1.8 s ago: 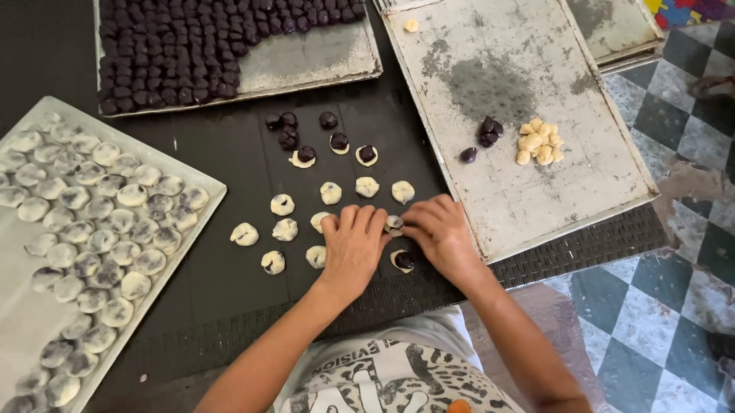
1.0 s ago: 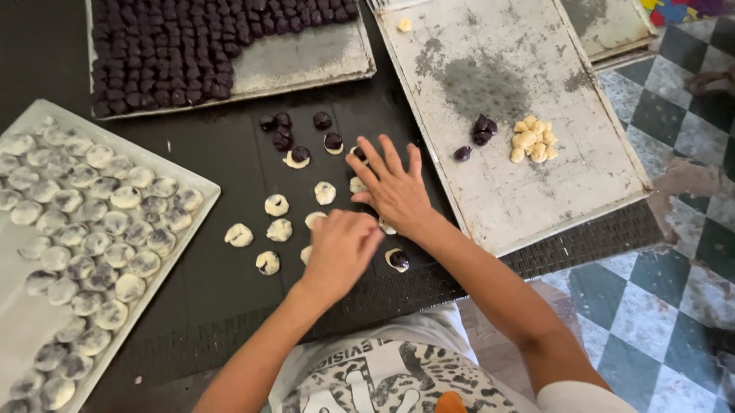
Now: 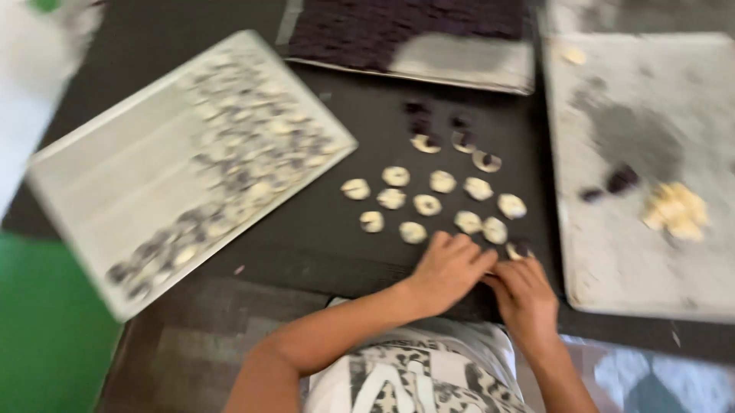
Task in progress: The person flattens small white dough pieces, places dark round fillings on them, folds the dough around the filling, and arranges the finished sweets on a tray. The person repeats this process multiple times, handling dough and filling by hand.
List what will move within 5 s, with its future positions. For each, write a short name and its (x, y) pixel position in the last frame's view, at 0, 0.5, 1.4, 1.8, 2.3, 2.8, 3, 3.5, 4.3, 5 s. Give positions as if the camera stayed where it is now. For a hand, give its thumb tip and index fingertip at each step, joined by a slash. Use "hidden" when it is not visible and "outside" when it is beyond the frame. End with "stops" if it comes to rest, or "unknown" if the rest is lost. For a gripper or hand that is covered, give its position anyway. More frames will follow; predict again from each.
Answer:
white filled dough ball: (488, 273) (493, 258) (502, 259) (505, 259) (508, 256) (506, 259) (509, 259) (449, 248) stops
white filled dough ball: (519, 249) (519, 249) (519, 249) (519, 249) (519, 249) (519, 249) (519, 249) (528, 253) (521, 258) (524, 268)
left hand: (488, 267)/(487, 261) (500, 243)/(509, 236) (501, 261)/(497, 246) (506, 256)/(511, 249) (495, 243)/(507, 220) (515, 269)/(500, 247) (522, 265)/(512, 256) (551, 269)/(545, 258) (536, 260)/(540, 249) (543, 258)/(545, 261)
right hand: (486, 274)/(489, 270) (503, 258)/(500, 243) (502, 272)/(510, 267) (503, 254)/(506, 255) (516, 229)/(515, 213) (562, 226)/(588, 198) (567, 242)/(561, 231) (544, 245)/(542, 237) (538, 263)/(555, 241) (547, 267)/(549, 261)

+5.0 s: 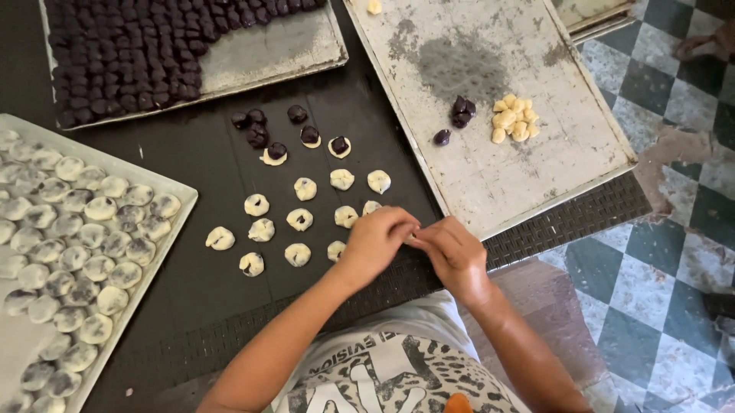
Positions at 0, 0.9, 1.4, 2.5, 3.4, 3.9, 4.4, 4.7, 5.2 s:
white filled dough ball: (411, 235) (402, 229) (386, 246) (19, 345) (4, 359) (5, 354) hidden hidden hidden
left hand: (414, 225)/(418, 227) (391, 239)/(398, 221) (385, 244)/(370, 237) (9, 365)/(4, 362) outside outside (4, 370)/outside outside (22, 359)/outside
right hand: (413, 239)/(411, 233) (395, 224)/(399, 217) (365, 220)/(360, 168) (8, 335)/(7, 328) outside outside (6, 390)/outside outside outside

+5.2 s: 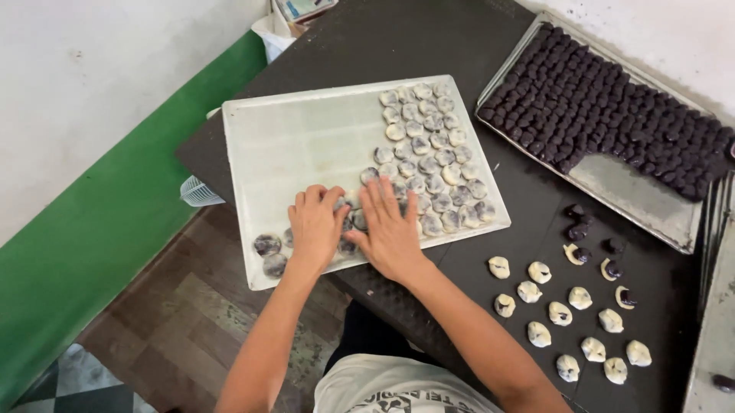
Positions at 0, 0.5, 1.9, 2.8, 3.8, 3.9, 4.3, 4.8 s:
white filled dough ball: (498, 267) (498, 267) (287, 208) hidden hidden hidden hidden hidden
white filled dough ball: (539, 272) (539, 272) (323, 196) hidden hidden hidden hidden hidden
left hand: (347, 210)/(342, 196) (361, 196)/(362, 168) (287, 206)/(276, 195) (240, 211)/(247, 197) (250, 213)/(256, 198) (238, 221)/(241, 206) (260, 265)/(247, 242) (256, 263)/(253, 238)
right hand: (343, 235)/(362, 190) (368, 229)/(379, 187) (307, 196)/(320, 196) (284, 279)/(299, 217) (283, 264)/(301, 209) (263, 280)/(279, 213) (266, 301)/(279, 232) (246, 313)/(261, 236)

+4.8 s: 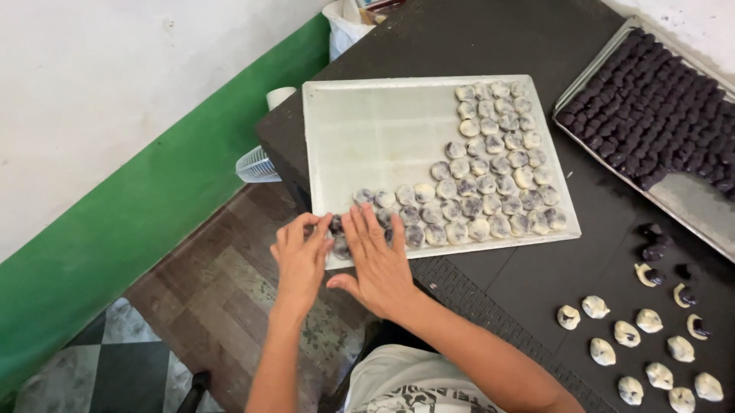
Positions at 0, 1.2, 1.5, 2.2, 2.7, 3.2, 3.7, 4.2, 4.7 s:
white filled dough ball: (595, 306) (595, 306) (595, 306) (589, 298) (430, 160) (422, 166) hidden hidden hidden
white filled dough ball: (568, 317) (568, 317) (568, 317) (569, 315) (392, 165) (397, 169) hidden hidden hidden
white filled dough ball: (648, 320) (648, 320) (648, 320) (648, 320) (648, 320) (648, 320) (648, 320) (600, 291) (547, 259)
white filled dough ball: (602, 351) (602, 351) (602, 351) (602, 351) (602, 351) (602, 351) (602, 351) (571, 322) (538, 292)
left hand: (332, 242)/(331, 217) (335, 188)/(345, 167) (360, 176)/(359, 153) (581, 330)/(575, 316) (399, 158)/(396, 147) (408, 165)/(404, 161) (394, 168)/(391, 142) (602, 326)/(602, 308) (525, 288)/(528, 288)
right hand: (324, 289)/(344, 216) (332, 253)/(354, 191) (346, 257)/(357, 199) (585, 300)/(593, 295) (421, 154)/(416, 147) (418, 169)/(420, 162) (396, 205)/(417, 163) (637, 287)/(628, 272) (553, 258)/(551, 252)

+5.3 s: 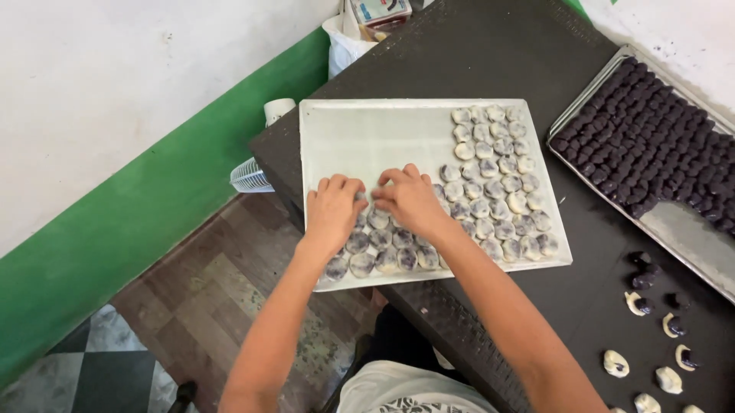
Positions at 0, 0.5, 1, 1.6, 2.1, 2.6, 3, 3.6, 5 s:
white filled dough ball: (616, 364) (616, 364) (616, 364) (598, 354) (583, 346) (407, 166) (411, 173) (416, 173) hidden
white filled dough ball: (668, 380) (668, 380) (668, 380) (658, 371) (649, 363) (432, 171) (432, 175) (435, 173) hidden
left hand: (365, 203)/(361, 193) (358, 205)/(352, 191) (351, 196)/(353, 186) (629, 332)/(633, 328) (594, 351)/(594, 339) (412, 162)/(411, 152) (418, 169)/(413, 164) (425, 176)/(423, 165) (610, 293)/(600, 283)
right hand: (377, 205)/(379, 200) (373, 204)/(372, 189) (349, 234)/(370, 197) (655, 336)/(651, 327) (645, 362)/(657, 345) (433, 156)/(432, 158) (424, 173)/(429, 168) (435, 170)/(432, 163) (598, 252)/(577, 239)

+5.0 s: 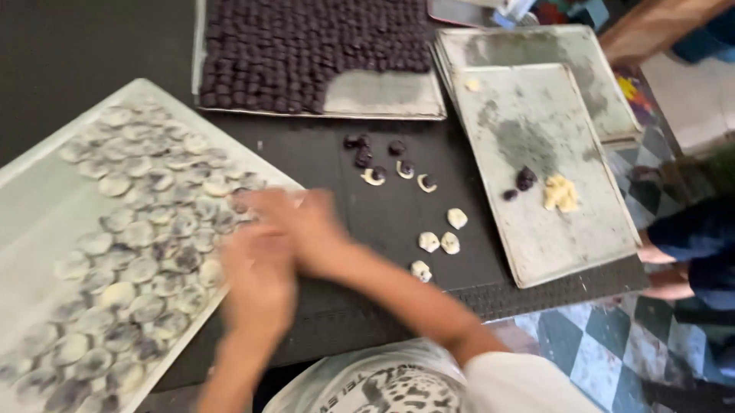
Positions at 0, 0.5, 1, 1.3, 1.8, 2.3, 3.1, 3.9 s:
white filled dough ball: (428, 241) (428, 256) (17, 244) (35, 231) (37, 234) (35, 231) hidden hidden
white filled dough ball: (457, 218) (445, 215) (72, 198) (65, 208) (56, 210) (71, 206) hidden hidden
left hand: (276, 242)/(278, 230) (427, 251)/(421, 244) (29, 229)/(32, 230) (57, 230)/(43, 225) (42, 227)/(36, 223) (55, 228)/(37, 226) (73, 227)/(49, 220) (311, 205)/(318, 200)
right hand: (258, 203)/(240, 202) (438, 210)/(448, 202) (76, 206)/(51, 191) (65, 217)/(62, 206) (55, 180)/(50, 185) (69, 211)/(63, 200) (61, 215)/(36, 200) (362, 204)/(348, 192)

